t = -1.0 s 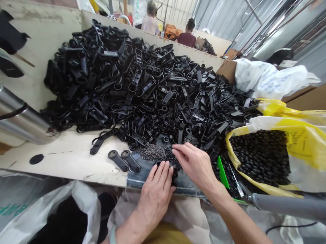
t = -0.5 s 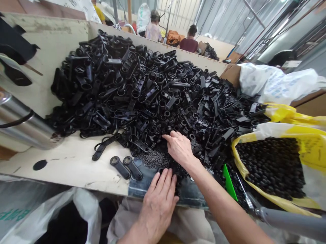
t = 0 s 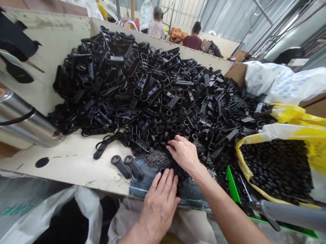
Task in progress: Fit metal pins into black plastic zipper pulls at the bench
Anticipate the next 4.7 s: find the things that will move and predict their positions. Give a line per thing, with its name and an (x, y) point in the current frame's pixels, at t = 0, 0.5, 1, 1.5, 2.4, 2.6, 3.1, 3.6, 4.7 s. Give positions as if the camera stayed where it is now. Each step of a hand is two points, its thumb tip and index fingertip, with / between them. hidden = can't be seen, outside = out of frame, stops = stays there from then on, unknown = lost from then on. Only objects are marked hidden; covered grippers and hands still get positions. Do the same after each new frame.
grey electric screwdriver: (293, 216) (293, 216) (293, 216) (293, 216) outside outside (307, 182) (295, 185) (316, 184)
left hand: (177, 192)/(178, 176) (176, 191)/(179, 176) (177, 192)/(178, 177) (174, 192)/(178, 177) (174, 191)/(185, 176) (175, 194)/(183, 174) (229, 225)/(206, 186) outside/(206, 201) (182, 178)/(187, 173)
right hand: (168, 145)/(167, 146) (190, 192)/(187, 188) (182, 195)/(181, 201) (185, 192)/(183, 202) (266, 189)/(278, 186) (237, 169)/(243, 164) (230, 160)/(229, 167) (226, 167)/(226, 173) (229, 167)/(225, 169)

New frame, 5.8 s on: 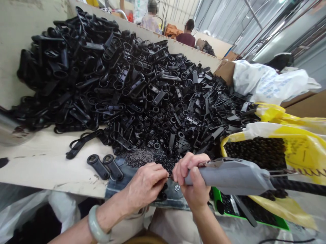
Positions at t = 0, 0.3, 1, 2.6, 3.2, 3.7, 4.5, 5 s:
grey electric screwdriver: (227, 177) (240, 184) (226, 181) (225, 182) (220, 175) (210, 165) (237, 184) (259, 190)
left hand: (165, 176)/(165, 186) (166, 175)/(165, 186) (165, 176)/(167, 182) (166, 178)/(168, 178) (167, 177)/(166, 179) (166, 174)/(165, 180) (162, 174)/(172, 168) (160, 189)/(167, 185)
right hand: (194, 164)/(193, 170) (202, 170)/(199, 171) (193, 168)/(193, 171) (188, 168)/(189, 169) (182, 164)/(185, 169) (178, 159)/(184, 166) (205, 173)/(206, 176) (210, 176)/(211, 181)

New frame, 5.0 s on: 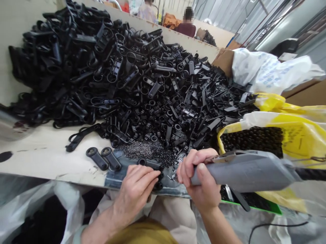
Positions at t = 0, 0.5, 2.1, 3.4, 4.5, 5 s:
grey electric screwdriver: (242, 171) (235, 168) (246, 178) (245, 200) (245, 207) (236, 204)
left hand: (155, 178)/(161, 174) (153, 175)/(162, 174) (160, 175)/(161, 179) (164, 186)/(163, 182) (164, 184)/(167, 183) (164, 185)/(165, 186)
right hand: (198, 162)/(200, 166) (188, 156)/(190, 163) (192, 163)/(196, 167) (204, 181)/(202, 182) (195, 186)/(194, 191) (184, 184)/(187, 195)

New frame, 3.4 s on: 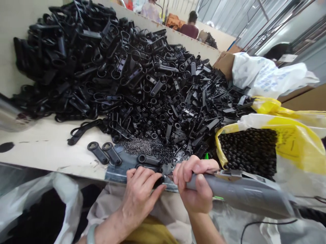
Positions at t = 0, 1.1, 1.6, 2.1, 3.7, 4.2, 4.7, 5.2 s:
grey electric screwdriver: (239, 190) (240, 196) (231, 194) hidden (242, 208) stops
black plastic zipper pull: hidden hidden hidden hidden hidden hidden (121, 110) (117, 128)
left hand: (164, 180)/(163, 177) (163, 179)/(166, 178) (163, 179)/(164, 181) (162, 178)/(159, 185) unknown
right hand: (203, 173)/(201, 175) (194, 177)/(194, 182) (184, 176)/(186, 186) unknown

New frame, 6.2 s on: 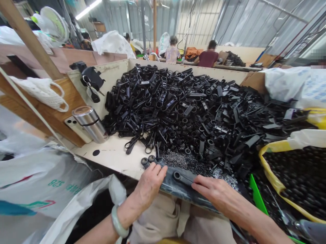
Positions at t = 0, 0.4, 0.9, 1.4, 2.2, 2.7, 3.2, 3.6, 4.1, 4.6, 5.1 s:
black plastic zipper pull: (147, 166) (146, 165) (171, 186) (176, 183) (180, 186) hidden hidden hidden (185, 183) stops
black plastic zipper pull: (154, 162) (156, 161) (176, 181) (178, 180) (182, 179) (185, 179) (182, 179) (187, 177) stops
black plastic zipper pull: (176, 164) (183, 174) (180, 174) (184, 168) stops
left hand: (162, 173)/(168, 168) (168, 171)/(162, 177) (196, 185)/(196, 196) (193, 183)/(199, 182) (184, 195)/(195, 194) (181, 188)/(189, 184) (188, 189)/(188, 188) (190, 187)/(190, 184) (193, 158)/(195, 161) (194, 148)/(193, 149) (188, 144)/(194, 138)

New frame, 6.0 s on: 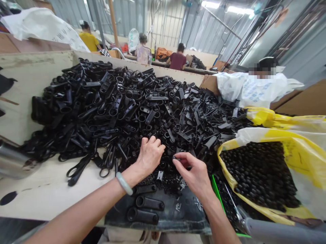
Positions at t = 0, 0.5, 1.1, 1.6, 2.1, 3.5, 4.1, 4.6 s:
small round black cap: (175, 158) (179, 191) (172, 204) (170, 206) hidden hidden hidden hidden
left hand: (161, 148)/(162, 152) (164, 149)/(163, 153) (158, 148)/(160, 150) (160, 150)/(159, 152) (157, 166)/(161, 167) (145, 222)/(157, 211) (146, 224)/(159, 211) (142, 211)/(153, 201)
right hand: (174, 159)/(174, 157) (180, 195)/(177, 185) (171, 207)/(170, 200) (171, 209)/(167, 203) (165, 206)/(159, 204) (159, 205)/(163, 209) (165, 166)/(162, 164) (162, 155)/(160, 152)

